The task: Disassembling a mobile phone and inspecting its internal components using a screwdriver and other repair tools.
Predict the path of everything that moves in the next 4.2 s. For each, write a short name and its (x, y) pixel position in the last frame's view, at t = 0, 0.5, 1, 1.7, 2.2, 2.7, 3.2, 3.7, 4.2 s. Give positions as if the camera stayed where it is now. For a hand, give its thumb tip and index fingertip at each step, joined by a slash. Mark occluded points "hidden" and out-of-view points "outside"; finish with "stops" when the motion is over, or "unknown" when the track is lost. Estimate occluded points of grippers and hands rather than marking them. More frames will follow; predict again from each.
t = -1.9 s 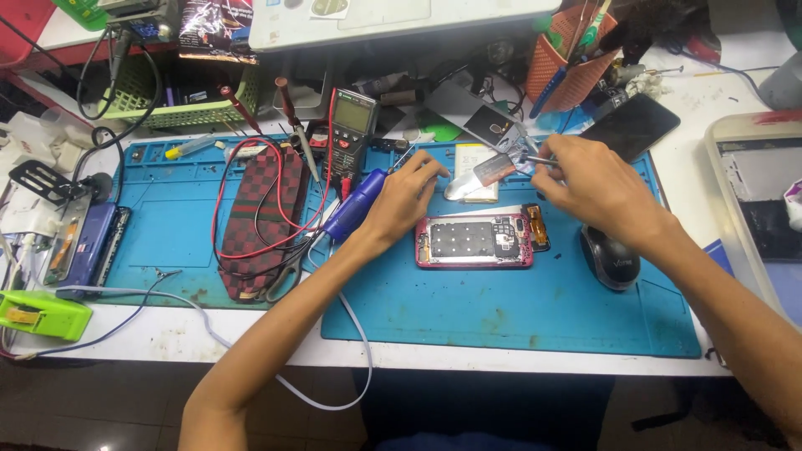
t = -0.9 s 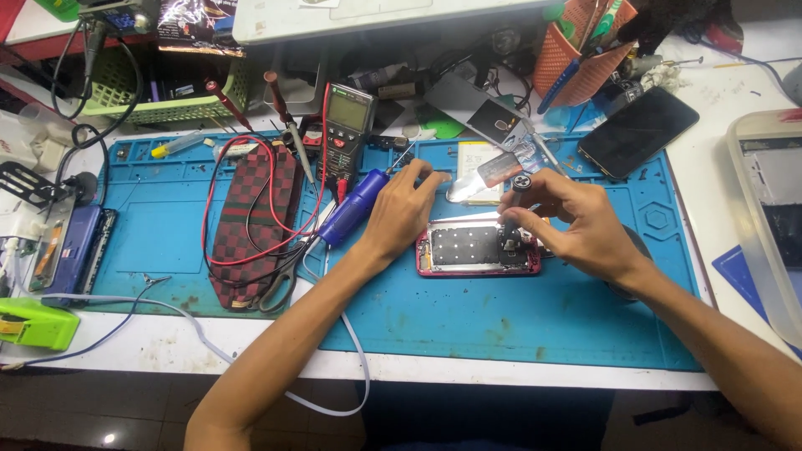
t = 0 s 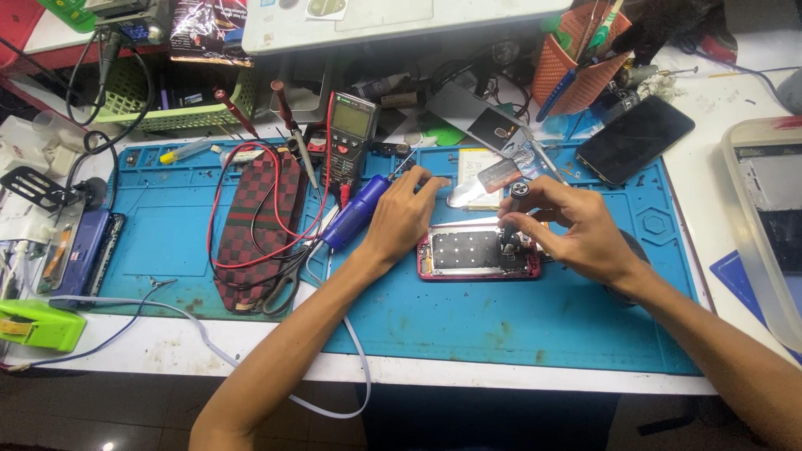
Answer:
small precision screwdriver: (514, 210) (518, 218) (520, 218) (514, 223) (514, 224) (511, 226) (512, 211) (544, 195) (553, 252)
left hand: (430, 193)/(446, 187) (429, 191)/(446, 182) (432, 192)/(447, 182) (439, 191)/(451, 184) (419, 185)/(442, 173) (439, 195)/(456, 185) (482, 244)/(486, 235) (439, 185)/(438, 182) (401, 191)/(392, 156)
right hand: (510, 219)/(505, 207) (511, 228)/(513, 214) (506, 229)/(513, 181) (517, 222)/(522, 208) (519, 222)/(525, 208) (513, 228)/(520, 213) (524, 214)/(540, 187) (539, 181)/(559, 153) (538, 214)/(532, 199)

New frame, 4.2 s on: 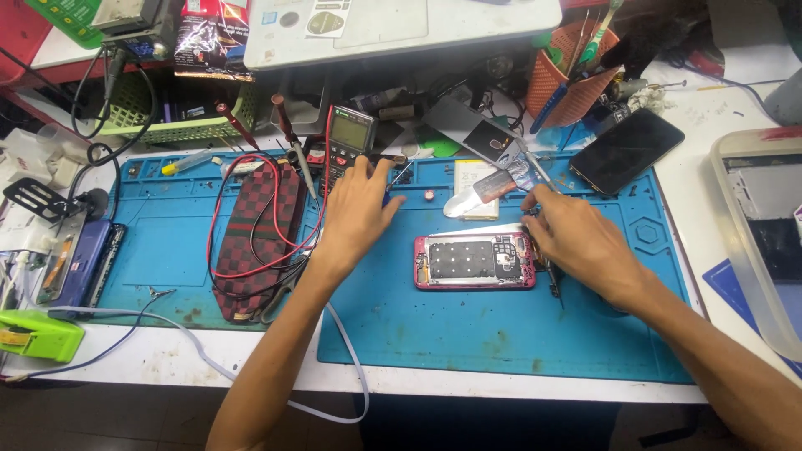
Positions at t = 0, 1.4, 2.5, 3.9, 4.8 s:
small precision screwdriver: (548, 261) hidden (539, 230) stops
pink phone frame: (475, 262) (481, 262) (382, 235) (378, 233) (373, 233)
blue corded rotary tool: (355, 222) (543, 236) (504, 276) (502, 240) (495, 221)
left hand: (398, 201)/(389, 167) (483, 286)/(494, 233) (391, 225)/(401, 202) (389, 219)/(407, 208) (386, 215)/(404, 203)
right hand: (532, 223)/(526, 209) (537, 185)/(495, 203) (481, 248)/(459, 261) (476, 247)/(492, 203) (463, 213)/(482, 202)

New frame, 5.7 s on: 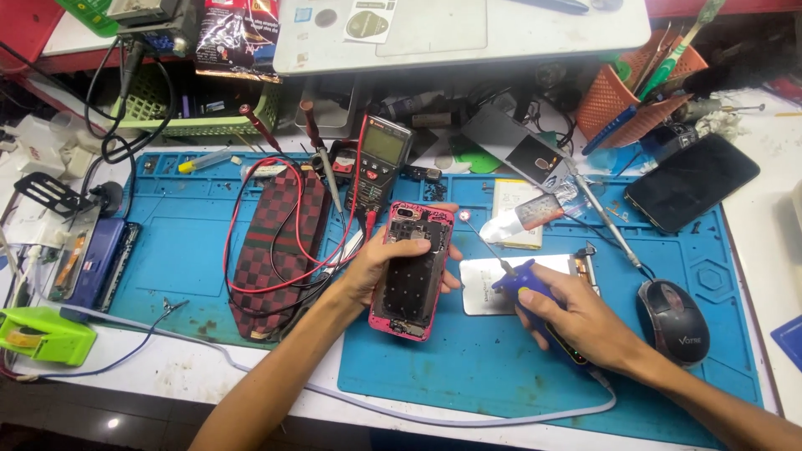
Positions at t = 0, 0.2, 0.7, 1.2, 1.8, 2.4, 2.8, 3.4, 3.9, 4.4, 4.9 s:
left hand: (432, 243)/(458, 227) (431, 249)/(460, 214) (429, 248)/(458, 211) (430, 250)/(459, 210) (431, 250)/(458, 209) (431, 250)/(458, 210) (431, 251)/(458, 207) (433, 251)/(460, 211) (431, 250)/(458, 210) (430, 249)/(455, 207) (424, 239)/(446, 202)
right hand: (524, 288)/(509, 304) (514, 297)/(507, 305) (509, 301)/(511, 317) (512, 300)/(499, 306) (509, 303)/(512, 318) (509, 303)/(515, 323) (512, 300)/(508, 314) (512, 301)/(507, 315) (507, 307)/(510, 322) (507, 308)/(515, 326) (510, 302)/(513, 320)

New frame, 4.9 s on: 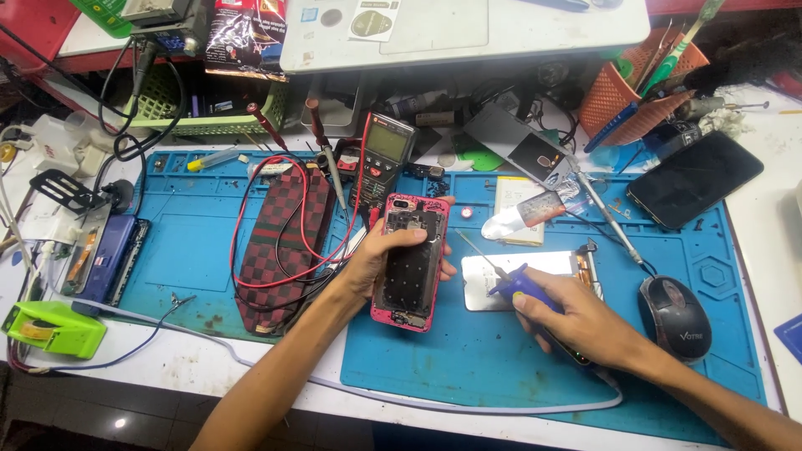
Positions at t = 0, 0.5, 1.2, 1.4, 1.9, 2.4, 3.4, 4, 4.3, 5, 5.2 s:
pink phone frame: (410, 262) (426, 238) (452, 230) (459, 226) (429, 256) (433, 253) stops
blue corded rotary tool: (544, 313) (547, 312) (545, 319) (562, 300) (546, 306) (531, 327) (532, 329) (530, 333) stops
left hand: (426, 234)/(449, 200) (415, 207)/(421, 201) (433, 239)/(442, 221) (378, 187)/(435, 207) (425, 218)/(470, 247) (429, 221)/(456, 203) (436, 223)/(456, 198) (434, 223)/(456, 198) (433, 223)/(457, 201) (432, 218)/(452, 192) (431, 219)/(451, 193)
right hand: (511, 297)/(514, 316) (529, 281)/(501, 294) (524, 300)/(493, 291) (556, 271)/(519, 256) (533, 282)/(502, 264) (501, 306)/(494, 322) (498, 311)/(497, 326) (495, 318)/(503, 336) (494, 321)/(502, 338) (490, 329)/(499, 341) (491, 326)/(496, 340)

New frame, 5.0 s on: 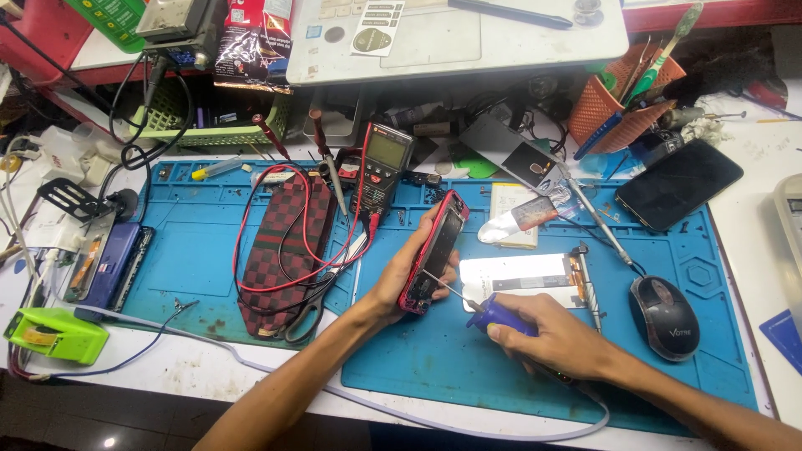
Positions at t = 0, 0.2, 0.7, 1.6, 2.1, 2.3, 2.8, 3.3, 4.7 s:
pink phone frame: (434, 253) (434, 251) (433, 249) (433, 246) (429, 243) (427, 240) (418, 241) (425, 243) (415, 228)
left hand: (429, 221)/(449, 198) (429, 222)/(448, 199) (426, 220)/(462, 235) (425, 219)/(446, 198) (419, 213)/(437, 189) (415, 212)/(431, 188) (393, 216)/(405, 186) (399, 217)/(416, 190) (399, 205)/(414, 186)

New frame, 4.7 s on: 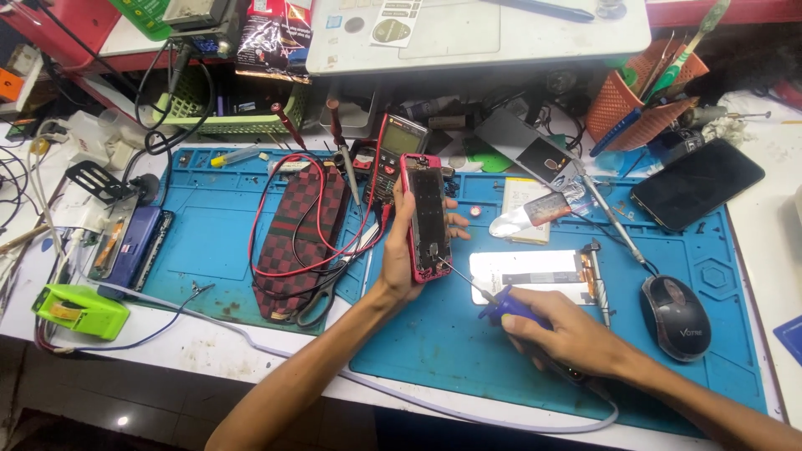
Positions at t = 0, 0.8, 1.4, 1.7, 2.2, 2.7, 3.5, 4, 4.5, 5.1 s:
pink phone frame: (426, 218) (433, 191) (422, 196) (420, 197) (424, 201) (426, 201) (425, 202) (427, 202) (422, 199) (415, 196)
left hand: (411, 194)/(426, 177) (392, 169)/(470, 179) (383, 178)/(454, 181) (381, 178)/(451, 177) (384, 184)/(458, 189) (386, 186)/(459, 190) (384, 187)/(457, 191) (387, 187)/(455, 183) (381, 182)/(452, 184) (372, 179)/(444, 178)
right hand: (501, 318)/(502, 332) (507, 315)/(517, 331) (503, 325)/(492, 311) (499, 328)/(492, 320) (501, 324)/(498, 325) (498, 328)/(495, 326) (497, 330)/(500, 332) (496, 330)/(496, 328) (505, 323)/(503, 319) (501, 330)/(498, 315)

